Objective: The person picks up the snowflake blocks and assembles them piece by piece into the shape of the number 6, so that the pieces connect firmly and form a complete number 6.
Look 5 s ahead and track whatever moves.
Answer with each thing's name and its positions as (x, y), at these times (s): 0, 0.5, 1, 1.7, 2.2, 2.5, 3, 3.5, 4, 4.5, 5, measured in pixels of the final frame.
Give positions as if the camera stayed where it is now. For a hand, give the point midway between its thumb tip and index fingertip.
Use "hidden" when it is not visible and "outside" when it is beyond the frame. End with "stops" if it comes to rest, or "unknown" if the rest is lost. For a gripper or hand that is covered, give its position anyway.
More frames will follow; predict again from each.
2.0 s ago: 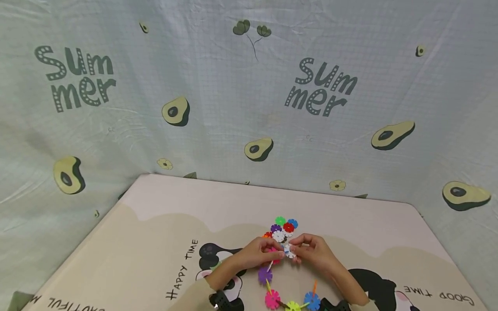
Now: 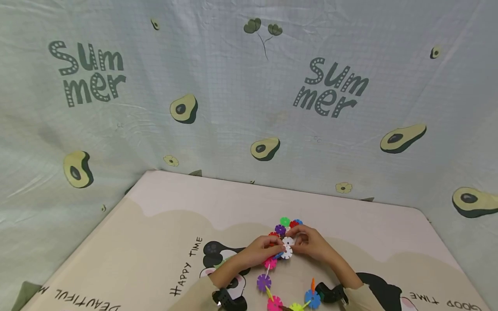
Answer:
multicolored snowflake block chain: (264, 282) (265, 282) (265, 282) (269, 282) (269, 284) (269, 284) (267, 284) (268, 287) (271, 294) stops
right hand: (285, 242) (291, 243) (293, 240) (295, 244) (295, 247) (295, 248) (292, 252) (290, 250) (288, 250) (290, 247) (289, 243)

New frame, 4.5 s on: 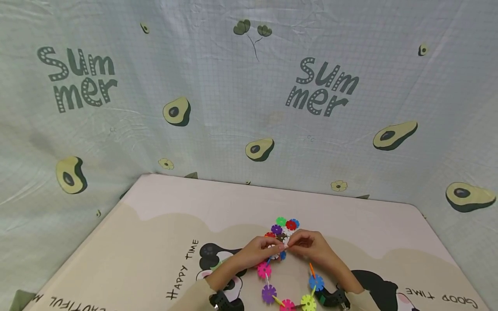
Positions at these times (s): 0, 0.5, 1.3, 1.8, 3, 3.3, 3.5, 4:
right hand: (286, 247) (285, 242) (287, 241) (289, 236) (287, 243) stops

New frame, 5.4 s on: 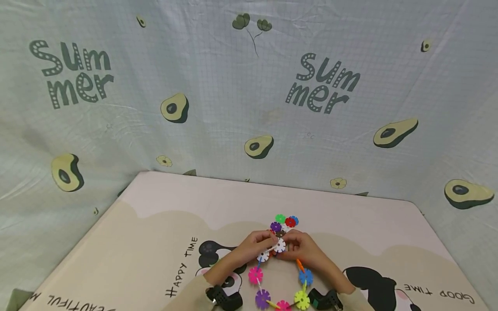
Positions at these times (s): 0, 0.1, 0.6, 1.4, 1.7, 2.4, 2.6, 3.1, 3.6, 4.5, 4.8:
white snowflake block: (264, 256) (264, 256) (264, 256) (265, 256) (266, 254) (266, 256) (266, 257) (263, 258) (262, 259) (258, 265) (258, 264)
right hand: (274, 249) (274, 250) (276, 247) (287, 240) (290, 238) (289, 245) (288, 245) (286, 246) (289, 235) stops

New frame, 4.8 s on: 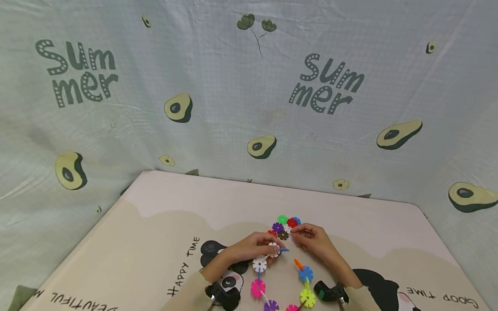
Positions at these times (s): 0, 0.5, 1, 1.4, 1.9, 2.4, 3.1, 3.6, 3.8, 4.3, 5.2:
white snowflake block: (274, 250) (270, 245) (272, 247) (272, 248) (272, 248) (273, 247) (273, 247) (273, 248) (273, 247) (269, 250) (265, 254)
blue snowflake block: (284, 250) (283, 249) (283, 247) (282, 247) (281, 246) (281, 244) (281, 244) (281, 244) (281, 243) (277, 245) (273, 249)
orange snowflake block: hidden (279, 236) (280, 236) (284, 240) (288, 241) (292, 242) (293, 243) (292, 244) (291, 244) (285, 246) (281, 249)
right hand: (288, 235) (282, 237) (277, 237) (284, 239) (285, 239) (290, 237) (293, 239) (292, 240) (290, 241) (286, 242) (282, 247)

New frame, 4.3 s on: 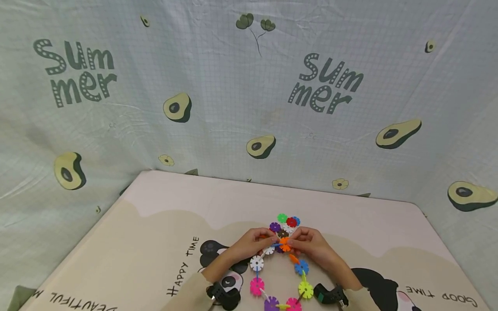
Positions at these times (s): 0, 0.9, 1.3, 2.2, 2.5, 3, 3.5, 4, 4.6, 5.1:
multicolored snowflake block chain: (272, 304) (272, 307) (272, 308) (289, 306) (290, 307) (290, 304) (292, 304) (292, 304) (291, 308) (292, 308)
white snowflake block: (257, 263) (252, 269) (253, 269) (259, 276) (259, 277) (259, 277) (260, 277) (259, 279) (258, 285) (259, 288)
white snowflake block: hidden hidden hidden (261, 267) (261, 267) (262, 267) (262, 267) (261, 268) (260, 274) (260, 278)
white snowflake block: (268, 250) (264, 253) (264, 254) (264, 257) (264, 257) (264, 256) (264, 256) (264, 259) (261, 263) (262, 266)
blue snowflake block: (276, 244) (273, 248) (273, 248) (271, 250) (271, 250) (270, 250) (271, 251) (270, 254) (270, 257) (270, 259)
orange snowflake block: (285, 245) (281, 248) (281, 248) (281, 248) (281, 248) (279, 246) (279, 247) (279, 249) (278, 254) (279, 257)
left hand: (274, 241) (273, 245) (273, 245) (272, 247) (272, 247) (271, 243) (272, 241) (276, 244) (275, 247) (274, 251)
right hand: (286, 241) (281, 246) (286, 258) (288, 253) (287, 254) (286, 248) (286, 244) (286, 239) (278, 244) (285, 242)

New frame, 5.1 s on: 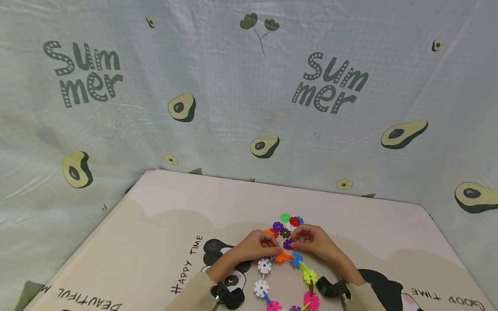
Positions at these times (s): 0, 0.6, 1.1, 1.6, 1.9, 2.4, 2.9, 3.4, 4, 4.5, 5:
white snowflake block: (261, 288) (262, 287) (262, 287) (261, 286) (259, 286) (262, 284) (262, 284) (263, 284) (263, 283) (268, 279) (269, 280)
white snowflake block: (263, 277) (264, 276) (263, 276) (263, 275) (262, 276) (265, 273) (265, 273) (264, 273) (265, 272) (270, 270) (271, 271)
white snowflake block: (265, 266) (265, 265) (266, 264) (265, 264) (265, 264) (266, 262) (266, 262) (267, 262) (267, 261) (273, 260) (273, 260)

